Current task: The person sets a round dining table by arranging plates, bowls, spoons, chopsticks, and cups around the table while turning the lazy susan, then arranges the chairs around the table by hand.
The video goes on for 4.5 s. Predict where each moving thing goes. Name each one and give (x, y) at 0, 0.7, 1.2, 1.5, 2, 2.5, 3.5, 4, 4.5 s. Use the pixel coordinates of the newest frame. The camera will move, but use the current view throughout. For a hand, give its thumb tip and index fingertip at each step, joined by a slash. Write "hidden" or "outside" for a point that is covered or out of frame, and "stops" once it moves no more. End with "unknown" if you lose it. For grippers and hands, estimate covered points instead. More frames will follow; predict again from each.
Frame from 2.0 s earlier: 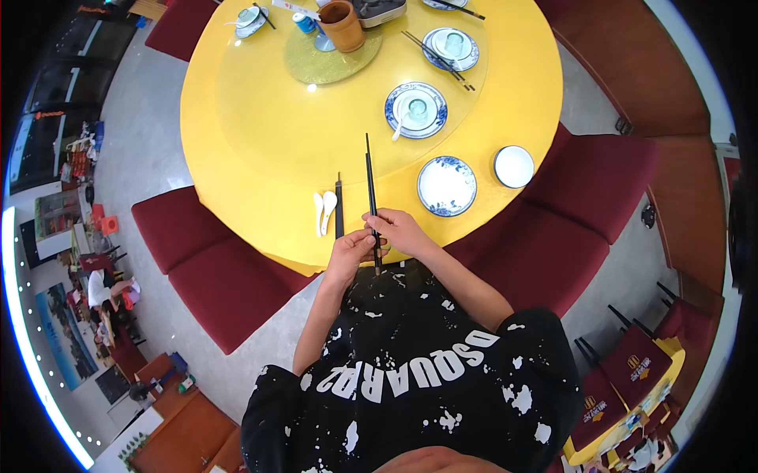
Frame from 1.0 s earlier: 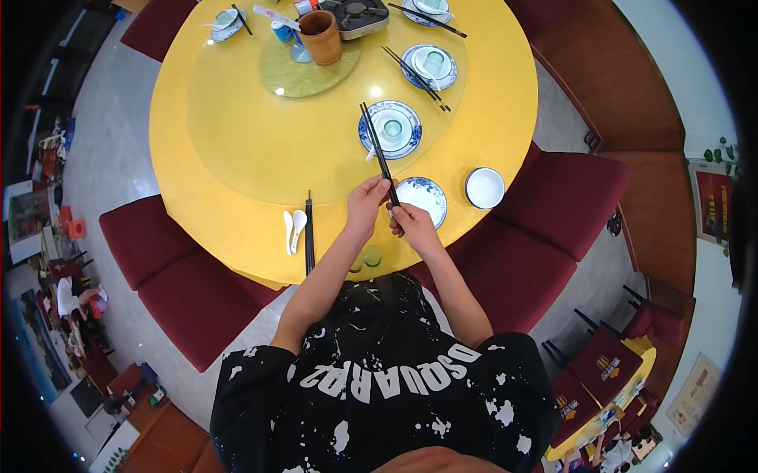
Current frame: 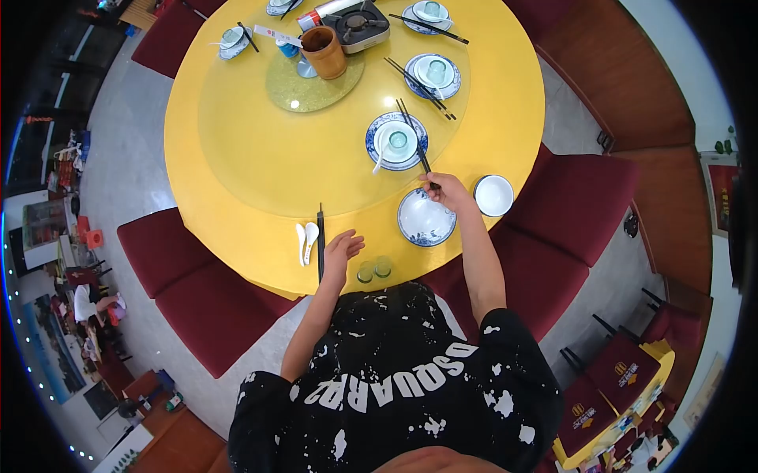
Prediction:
pair of black chopsticks: (417, 144) (417, 147) (412, 141) (449, 76) stops
blue and white plate: (426, 218) (426, 218) (426, 218) (426, 218) (426, 218) (426, 216) (406, 149) (411, 144) (411, 144)
small white bowl: (494, 195) (494, 195) (494, 195) (494, 195) (494, 195) (494, 195) (494, 195) (496, 193) (445, 157)
left hand: (347, 236)/(354, 231) (307, 236)/(310, 230) (298, 211)/(293, 202) (318, 208)/(300, 190) (351, 220)/(336, 194) (362, 220)/(346, 192) (370, 228)/(359, 192) (378, 228)/(364, 190) (386, 222)/(372, 191)
right hand: (429, 174)/(421, 178) (438, 183)/(435, 181) (431, 176)/(430, 171) (448, 181)/(446, 177) (432, 228)/(446, 212) (406, 238)/(428, 191) (383, 171)/(404, 124) (478, 199)/(515, 175) (434, 174)/(457, 138)

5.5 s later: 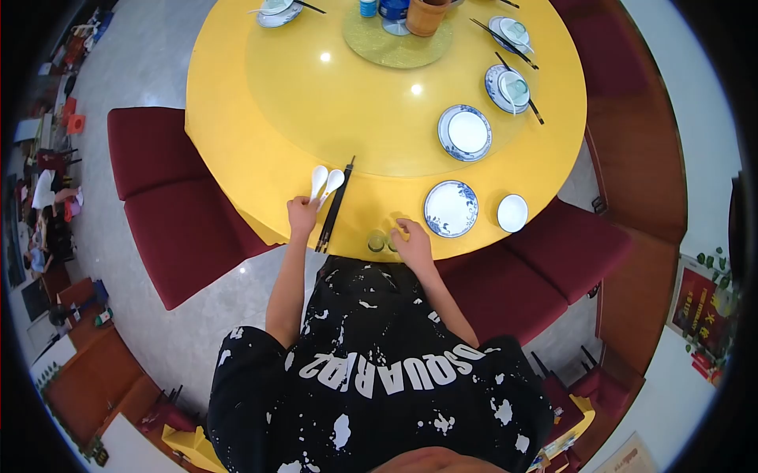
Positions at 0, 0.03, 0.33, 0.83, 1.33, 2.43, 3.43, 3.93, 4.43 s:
white ceramic spoon: (317, 181) (315, 180) (339, 187) (427, 181) (403, 224) (479, 120) (479, 145) stops
white ceramic spoon: (332, 184) (331, 184) (350, 190) (357, 192) (357, 192) (370, 192) (381, 212) stops
small clear glass cup: (393, 240) (393, 240) (393, 240) (393, 240) (397, 243) (469, 132) stops
pair of black chopsticks: (332, 209) (332, 209) (332, 209) (332, 209) (332, 209) (332, 209) (362, 204) (358, 202) (408, 231)
left hand: (314, 200)/(307, 201) (313, 200)/(306, 201) (325, 202)/(327, 204) (366, 214)/(362, 200) (341, 200)/(334, 195) (361, 214)/(354, 217) (335, 212)/(328, 210) (331, 218)/(324, 217) (365, 214)/(362, 217)
right hand: (394, 229)/(401, 218) (393, 232)/(400, 221) (383, 222)/(384, 214) (424, 197)/(415, 195) (397, 252)/(411, 233) (476, 133)/(489, 128) (463, 204)/(464, 199) (463, 211)/(461, 205) (389, 233)/(383, 229)

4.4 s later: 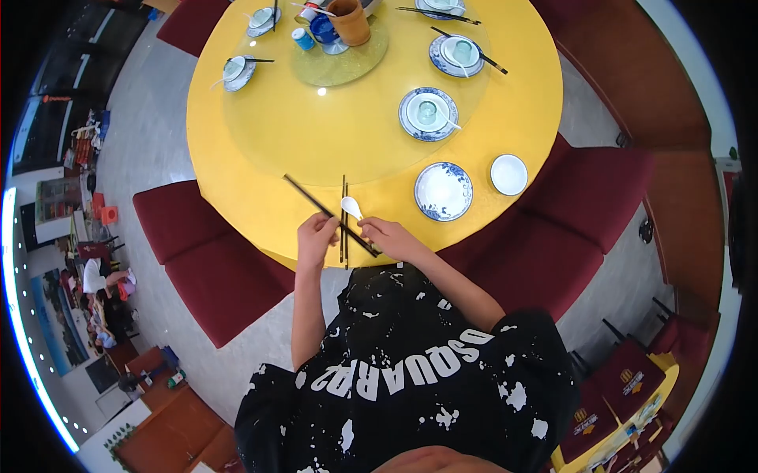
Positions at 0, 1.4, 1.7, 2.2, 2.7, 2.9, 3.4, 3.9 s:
small white bowl: (508, 175) (508, 175) (508, 175) (509, 173) (504, 169) (495, 164) (438, 187) (442, 181)
pair of black chopsticks: (332, 216) (443, 108) (468, 34) stops
left hand: (335, 218)/(336, 221) (330, 195)/(312, 174) (337, 197)/(319, 174) (369, 202)/(358, 177) (369, 200)/(362, 174) unknown
right hand: (366, 229)/(364, 228) (465, 125)/(460, 134) (483, 118)/(482, 124) (502, 177)/(528, 166) (486, 177)/(517, 154) (476, 173)/(506, 149) (425, 201)/(447, 165) (459, 169)/(473, 163)

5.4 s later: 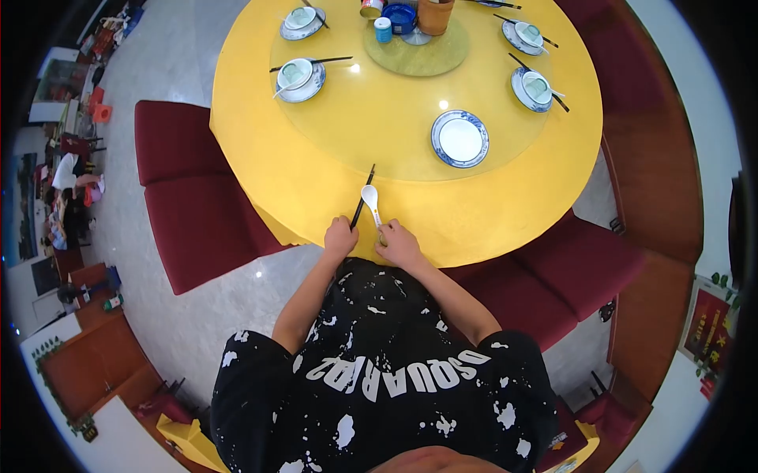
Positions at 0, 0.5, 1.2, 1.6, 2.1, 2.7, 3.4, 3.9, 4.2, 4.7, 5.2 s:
round glass lazy susan: (411, 71) (411, 71) (411, 71) (411, 71) (411, 71) (411, 71) (414, 71) (408, 64) (383, 54) stops
white ceramic spoon: (372, 201) (372, 201) (376, 205) (472, 203) (474, 145) (517, 117) stops
small clear glass cup: (384, 239) (465, 139) (480, 122) stops
pair of black chopsticks: (361, 201) (348, 215) (451, 120) (456, 122) (448, 120) (459, 106) stops
left hand: (355, 229)/(345, 226) (337, 238)/(330, 237) (425, 146)/(417, 147) (440, 145)/(434, 141) (433, 150)/(431, 138) (428, 134)/(427, 125) (412, 152)/(412, 128) (364, 181)/(359, 158) (313, 221)/(306, 204) (273, 247)/(278, 251) (218, 180)/(223, 175)
right hand: (377, 245)/(382, 228) (454, 139)/(470, 130) (371, 223)/(382, 221) (457, 222)/(456, 230) (472, 159)/(478, 163) (492, 171)/(489, 175) (484, 162)/(478, 165) (449, 178)/(442, 176) (409, 185)/(411, 179) (362, 229)/(359, 233) (305, 205)/(307, 200)

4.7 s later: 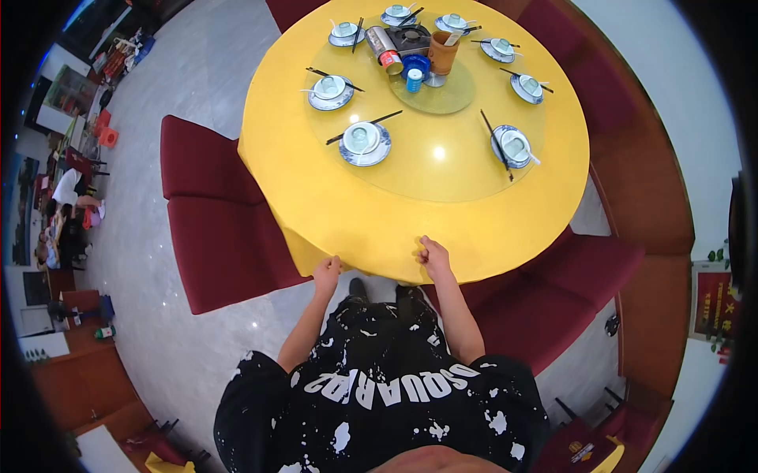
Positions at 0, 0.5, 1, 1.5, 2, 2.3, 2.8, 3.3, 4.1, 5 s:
place setting of plate, bowl, cup, spoon and chopsticks: (364, 142) (364, 142) (368, 144) (340, 180) (328, 203) stops
left hand: (336, 259)/(338, 265) (292, 186)/(295, 184) (354, 125)/(352, 129) (318, 167)/(317, 170) (307, 192)/(307, 195) (301, 191)/(302, 184) (305, 197)/(311, 185) stops
right hand: (425, 237)/(421, 242) (379, 214)/(378, 211) (386, 154)/(387, 154) (364, 187)/(366, 184) (350, 210)/(354, 206) (354, 216)/(356, 212) (347, 216)/(351, 213) stops

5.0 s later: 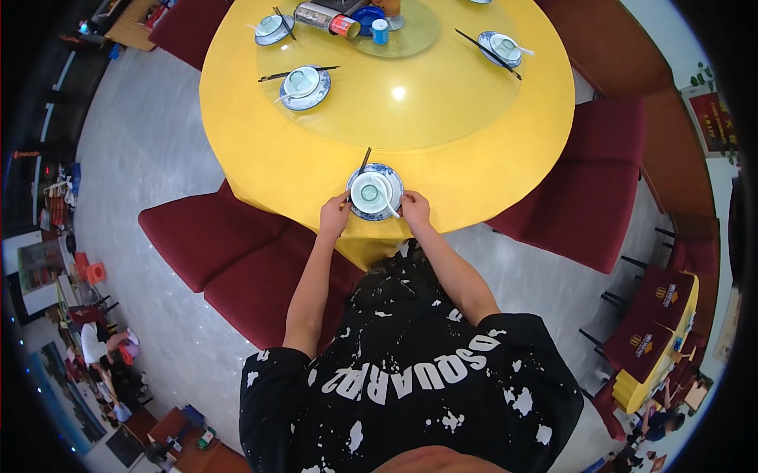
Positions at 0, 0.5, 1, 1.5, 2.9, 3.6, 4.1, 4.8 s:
place setting of plate, bowl, cup, spoon and chopsticks: (374, 192) (391, 193) (394, 194) (392, 194) (362, 196) stops
left hand: (350, 204)/(348, 191) (370, 210)/(367, 197) (374, 209)/(369, 196) (373, 210)/(368, 197) (320, 215)/(314, 203) (293, 357)/(285, 350) (259, 394)/(256, 388) (180, 325)/(183, 321)
right hand: (402, 196)/(400, 193) (419, 196)/(418, 193) (421, 196)/(419, 192) (419, 199)/(418, 197) (388, 209)/(388, 207) (376, 271)/(377, 274) (239, 347)/(238, 342) (135, 248)/(135, 244)

